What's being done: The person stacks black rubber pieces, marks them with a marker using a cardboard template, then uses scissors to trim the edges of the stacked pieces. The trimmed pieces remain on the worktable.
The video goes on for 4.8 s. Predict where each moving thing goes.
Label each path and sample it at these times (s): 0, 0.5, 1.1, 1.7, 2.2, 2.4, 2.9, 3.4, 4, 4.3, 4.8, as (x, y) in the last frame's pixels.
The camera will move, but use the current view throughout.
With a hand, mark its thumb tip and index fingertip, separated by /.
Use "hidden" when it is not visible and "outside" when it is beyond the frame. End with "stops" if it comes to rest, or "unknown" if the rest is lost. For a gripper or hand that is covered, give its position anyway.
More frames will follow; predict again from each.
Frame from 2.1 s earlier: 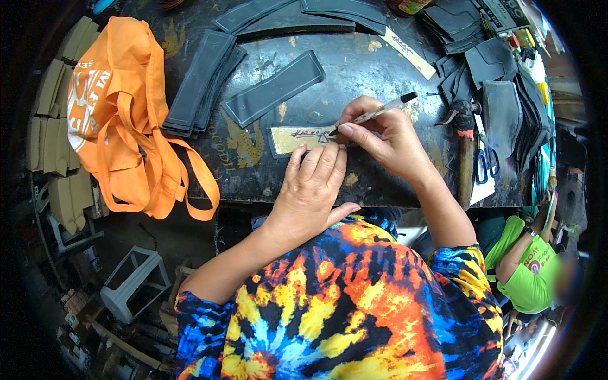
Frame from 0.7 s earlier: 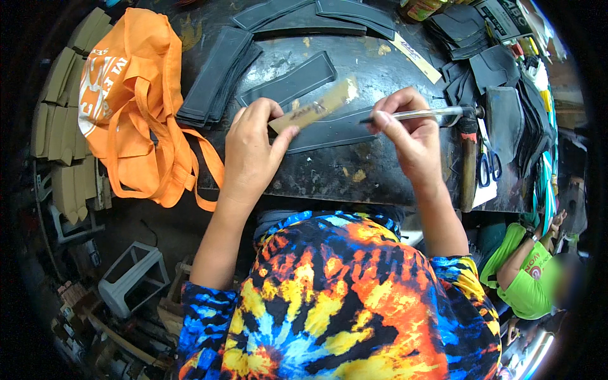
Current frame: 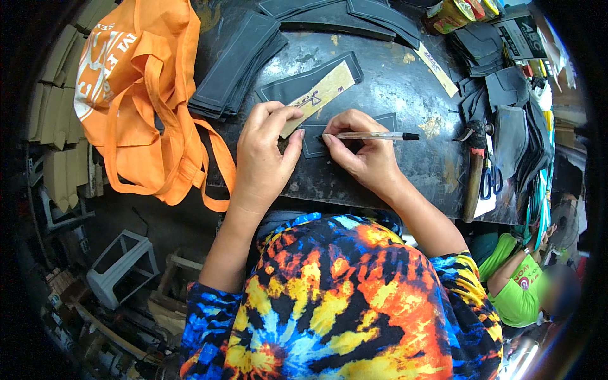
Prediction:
clear marker pen with black cap: (371, 136) (371, 139) (421, 130) (461, 144) (469, 137) (476, 124) (416, 116) (406, 118) (404, 114) (401, 112) (400, 111)
tan cardboard template: (316, 97) (316, 97) (381, 138) (424, 106) (423, 107) (432, 96) (368, 143) (363, 144) (361, 143) stops
black rubber strip with traced outline: (348, 134) (348, 134) (367, 127) outside outside stops
black rubber strip with traced outline: (309, 82) (309, 82) (309, 82) (309, 82) (325, 80) (379, 137) (374, 146) (371, 144) (374, 143) stops
left hand: (298, 133)/(298, 113) (301, 133)/(301, 114) (345, 153)/(358, 141) (338, 20)/outside (316, 99)/(319, 74) (372, 149)/(385, 130) (315, 144)/(315, 127) (319, 146)/(308, 120) (316, 146)/(307, 119) (315, 148)/(306, 119) (344, 171)/(357, 148)
right hand: (326, 140)/(334, 134) (327, 143)/(333, 135) (409, 135)/(410, 115) (442, 140)/(443, 132) (450, 134)/(449, 127) (458, 129)/(454, 121) (408, 139)/(403, 132) (400, 140)/(397, 132) (399, 144)/(401, 128) stops

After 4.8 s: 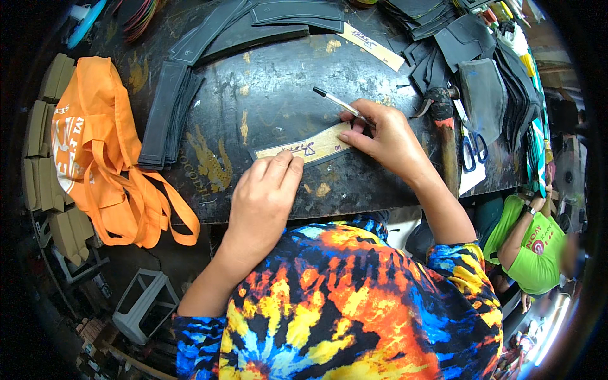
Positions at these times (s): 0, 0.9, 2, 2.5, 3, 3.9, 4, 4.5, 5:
clear marker pen with black cap: (342, 104) (366, 122) (409, 99) (335, 126) (345, 137) (357, 118) (362, 122) (379, 112) (363, 112)
tan cardboard template: (304, 147) (301, 148) (281, 119) (245, 107) stops
black rubber strip with traced outline: (302, 151) (302, 151) (302, 151) (302, 151) (302, 151) (302, 151) (299, 158) (309, 152) (326, 150)
left hand: (292, 185)/(300, 158) (320, 200)/(318, 156) (296, 162)/(284, 125) (267, 164)/(262, 148) (269, 165)/(269, 151) (264, 165)/(259, 151) (266, 164)/(254, 144) (305, 155)/(298, 147) (312, 172)/(311, 152)
right hand: (347, 137)/(350, 122) (335, 141)/(337, 137) (392, 96)/(379, 93) (285, 151)/(296, 147) (295, 152)/(303, 145) (319, 126)/(312, 135) (344, 117)/(328, 122) (377, 118)/(376, 103) (384, 126)/(377, 102)

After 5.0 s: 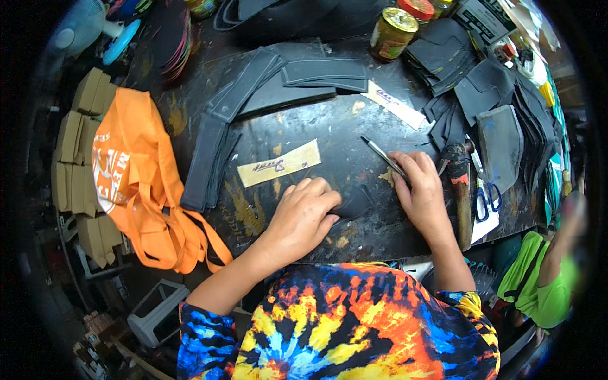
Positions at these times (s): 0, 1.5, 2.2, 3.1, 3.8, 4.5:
clear marker pen with black cap: (384, 157) (379, 169) (379, 169) (377, 159) (419, 103) (428, 114)
black rubber strip with traced outline: (346, 204) (256, 74) (255, 71) (331, 72) (189, 131) (235, 147)
thick stack of black rubber strips: (208, 161) (208, 161) (208, 161) (208, 161) (208, 161) (234, 157)
thin stack of black rubber strips: (243, 87) (258, 78) (256, 75) (329, 74) (193, 131) hidden
thin stack of black rubber strips: (325, 74) (325, 74) (325, 74) (337, 75) (195, 135) hidden
left hand: (334, 216)/(335, 200) (254, 92)/(241, 72) (241, 79)/(240, 64) (333, 88)/(331, 55) (196, 138)/(184, 101) (237, 172)/(222, 145)

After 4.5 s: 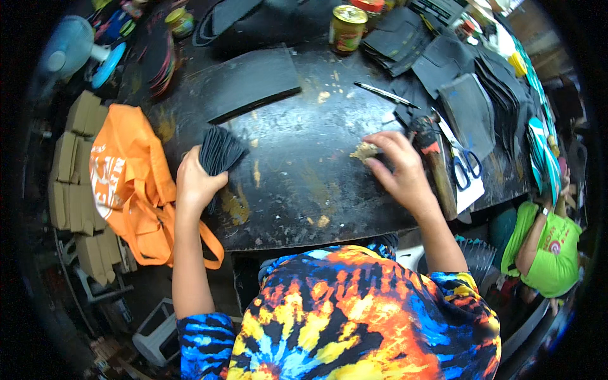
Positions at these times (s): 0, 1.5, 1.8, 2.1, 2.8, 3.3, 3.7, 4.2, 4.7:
clear marker pen with black cap: (386, 94) hidden hidden (323, 210) (261, 164) hidden hidden hidden (429, 80)
black rubber strip with traced outline: (219, 150) (319, 107) stops
thick stack of black rubber strips: (219, 160) (319, 117) stops
gray mesh zipper pouch: (467, 116) (481, 85) (377, 88) (266, 179) (294, 186) (285, 186) (268, 190) (274, 183) (424, 68)
left hand: (223, 175)/(207, 152) (308, 188)/(301, 154) (298, 216)/(261, 133) (262, 206)/(243, 150) (271, 199)/(265, 179) (261, 187)/(257, 162) (208, 190)/(221, 184) (172, 168)/(194, 160) (316, 132)/(317, 116)
right hand: (371, 162)/(369, 140) (504, 96)/(506, 87) (458, 102)/(461, 80) (328, 186)/(317, 170) (274, 170)/(270, 163) (264, 171)/(242, 158) (288, 188)/(272, 175) (339, 195)/(328, 157) (441, 81)/(451, 70)

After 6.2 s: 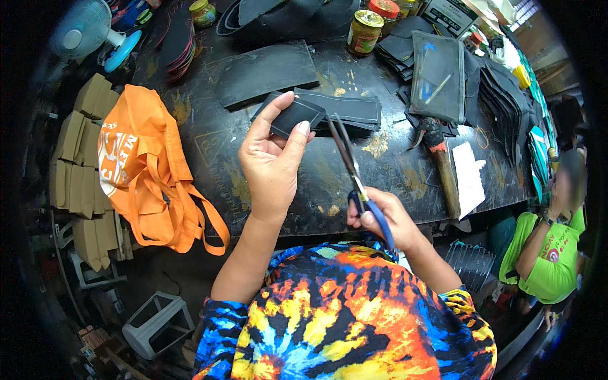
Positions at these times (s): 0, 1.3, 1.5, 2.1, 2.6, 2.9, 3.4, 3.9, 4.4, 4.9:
black rubber strip with traced outline: (290, 114) (306, 174) (286, 163) (283, 172) (286, 181) (305, 150) (281, 122) (277, 123) (281, 125) (294, 167)
blue-handled scissors: (357, 182) (356, 158) (335, 178) (345, 193) (353, 177) (351, 121) (350, 164) (340, 180) (346, 178) (345, 173)
left hand: (308, 126)/(292, 95) (303, 164)/(301, 137) (287, 161)/(281, 135) (289, 181)/(293, 146) (291, 192)/(299, 172) (276, 158)/(250, 124) (304, 134)/(287, 101) (305, 131)/(287, 98) (305, 135)/(294, 105) (293, 150)/(290, 127)
right hand: (353, 215)/(357, 215) (328, 194)/(340, 181) (319, 217)/(331, 203) (342, 222)/(352, 218) (341, 210)/(353, 205) (320, 161)/(327, 153) (335, 198)/(340, 192) (329, 208)/(342, 205) (330, 202)/(346, 198) (324, 207)/(334, 196)

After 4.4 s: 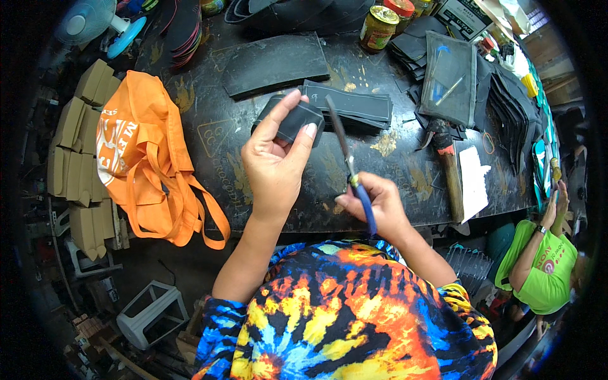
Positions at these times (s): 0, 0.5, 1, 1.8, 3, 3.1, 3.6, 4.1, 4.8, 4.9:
black rubber strip with traced outline: (348, 103) (348, 103) (348, 103) (348, 103) (328, 112) (329, 116) (329, 116) (347, 132) (311, 139) (312, 153)
black rubber strip with traced outline: (290, 118) (300, 162) (291, 168) (252, 152) (234, 138) stops
blue-handled scissors: (352, 176) (352, 170) (351, 191) (367, 181) (389, 184) (382, 186) (383, 183) (417, 132) (375, 185) (376, 184)
left hand: (313, 129)/(304, 98) (300, 144)/(297, 120) (297, 169)/(298, 138) (251, 144)/(249, 114) (352, 120)/(347, 91) (352, 123)/(347, 92) (354, 124)/(351, 93) (362, 143)/(359, 104) (320, 143)/(322, 118) (320, 149)/(325, 118)
right hand: (334, 199)/(350, 195) (328, 204)/(339, 193) (346, 219)/(356, 217) (359, 203)/(365, 208) (379, 212)/(379, 213) (372, 209)/(375, 210) (368, 204)/(377, 208) (382, 161)/(389, 153) (368, 213)/(372, 211) (368, 213)/(375, 211)

